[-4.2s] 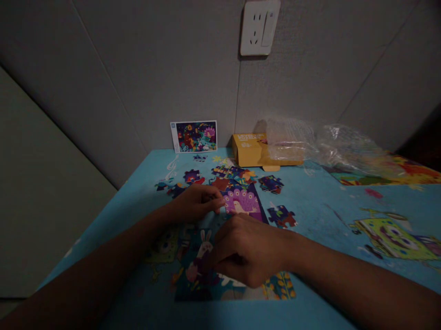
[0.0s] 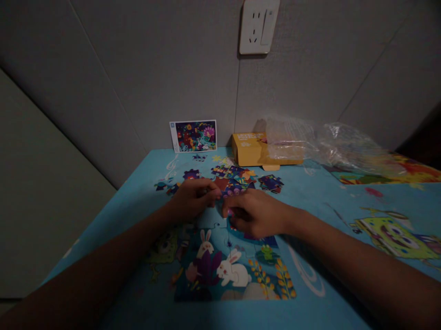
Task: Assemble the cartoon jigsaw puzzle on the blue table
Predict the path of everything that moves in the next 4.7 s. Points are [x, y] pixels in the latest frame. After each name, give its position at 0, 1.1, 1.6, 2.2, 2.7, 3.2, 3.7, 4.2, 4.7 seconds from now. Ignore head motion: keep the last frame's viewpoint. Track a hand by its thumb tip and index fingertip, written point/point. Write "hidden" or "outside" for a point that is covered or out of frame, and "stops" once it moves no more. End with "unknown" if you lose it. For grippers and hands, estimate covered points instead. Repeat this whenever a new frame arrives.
partly assembled rabbit and peacock puzzle: [238, 255] [247, 259] stops
left hand: [221, 192]/[217, 200] [203, 186]/[190, 177] [198, 181]/[194, 175] [198, 180]/[194, 175] [195, 179]/[194, 176] [199, 178]/[195, 174] [221, 212]/[226, 185] [221, 213]/[226, 185] [218, 207]/[230, 185]
right hand: [239, 222]/[228, 221] [234, 234]/[235, 234] [233, 232]/[234, 233] [233, 232]/[234, 233] [229, 207]/[229, 211] [231, 203]/[225, 199] [249, 182]/[252, 168] [250, 183]/[249, 176] [225, 199]/[219, 171]

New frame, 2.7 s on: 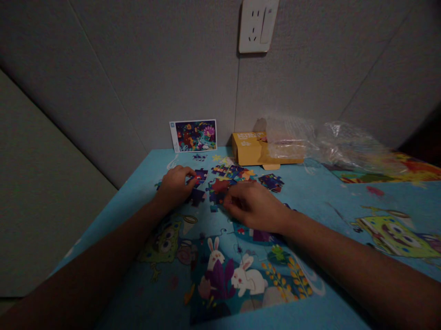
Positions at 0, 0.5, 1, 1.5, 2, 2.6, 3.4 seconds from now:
left hand: [195, 179]/[195, 176] [199, 178]/[196, 174] [221, 212]/[227, 185] [221, 212]/[227, 185] [218, 207]/[231, 185] [218, 208]/[233, 191] [200, 195]/[219, 191]
right hand: [229, 207]/[229, 211] [231, 203]/[226, 199] [249, 182]/[252, 168] [250, 182]/[249, 175] [226, 199]/[219, 171] [237, 181]/[227, 168] [256, 183]/[242, 171]

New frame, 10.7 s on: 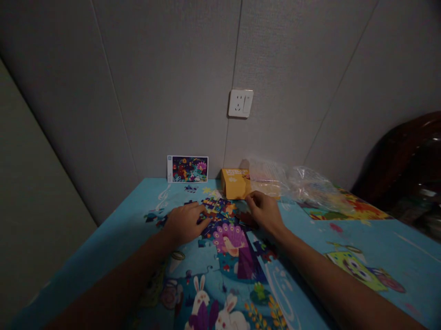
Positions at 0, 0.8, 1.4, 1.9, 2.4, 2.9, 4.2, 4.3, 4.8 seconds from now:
red jigsaw piece: hidden [226, 218] [221, 226] [240, 212] hidden hidden hidden hidden hidden
left hand: [208, 218]/[205, 217] [219, 230]/[222, 206] [213, 224]/[221, 221] [211, 220]/[205, 213] [213, 226]/[208, 212] [209, 211]/[211, 210] [214, 222]/[215, 216] [214, 219]/[214, 217] [216, 228]/[226, 216]
right hand: [247, 197]/[245, 202] [233, 215]/[231, 214] [226, 227]/[224, 229] [244, 211]/[243, 202] [237, 221]/[233, 214] [241, 210]/[240, 205] [229, 225]/[223, 206] [230, 221]/[225, 206] [230, 218]/[227, 208]

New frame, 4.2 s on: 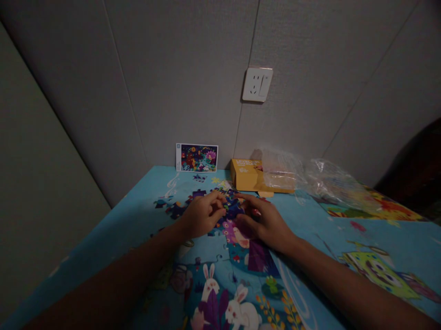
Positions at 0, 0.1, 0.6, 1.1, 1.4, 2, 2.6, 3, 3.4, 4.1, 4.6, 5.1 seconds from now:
dark indigo jigsaw piece: [232, 206] [232, 206] [234, 210] [220, 191] [206, 184] [206, 192] [207, 192] [207, 192] [207, 192] hidden hidden hidden
blue floral jigsaw piece: hidden hidden hidden hidden hidden hidden hidden hidden [240, 200] [234, 204] [210, 188] [211, 193]
left hand: [224, 211]/[225, 206] [224, 209]/[224, 207] [225, 217]/[236, 206] [215, 195]/[216, 190] [202, 192]/[203, 184] [203, 195]/[202, 194] [200, 194]/[201, 196] [199, 192]/[200, 196] [198, 195]/[199, 197] [229, 211]/[223, 217] [206, 194]/[209, 184] [205, 197]/[208, 193]
right hand: [240, 216]/[233, 196] [241, 212]/[236, 196] [242, 208]/[237, 198] [246, 203]/[242, 195] [243, 208]/[241, 198] [254, 207]/[254, 201] [253, 203]/[248, 197] [238, 211]/[236, 196] [239, 208]/[238, 206] [235, 211]/[230, 201] [246, 203]/[242, 193] [243, 207]/[236, 200]

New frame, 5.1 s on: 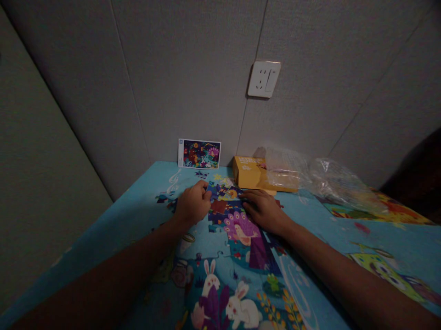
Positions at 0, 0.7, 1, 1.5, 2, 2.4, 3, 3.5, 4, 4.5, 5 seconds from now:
jigsaw piece with yellow leaves: hidden hidden hidden hidden [265, 206] [258, 202] [251, 204] [234, 217] [228, 219] [165, 311] [176, 303]
left hand: [207, 193]/[209, 190] [209, 195]/[208, 196] [215, 201]/[203, 210] [218, 208]/[207, 203] [211, 203]/[205, 201] [214, 205]/[206, 203] [218, 209]/[215, 206] [236, 223]/[221, 229] [224, 214]/[221, 218] [171, 306]/[149, 322] [170, 301]/[183, 268]
right hand: [244, 204]/[238, 198] [248, 201]/[245, 198] [267, 190]/[264, 193] [260, 209]/[260, 204] [268, 201]/[267, 207] [256, 208]/[258, 201] [251, 206]/[248, 201] [235, 223]/[225, 206] [238, 225]/[225, 206] [238, 228]/[228, 222] [240, 225]/[229, 220]

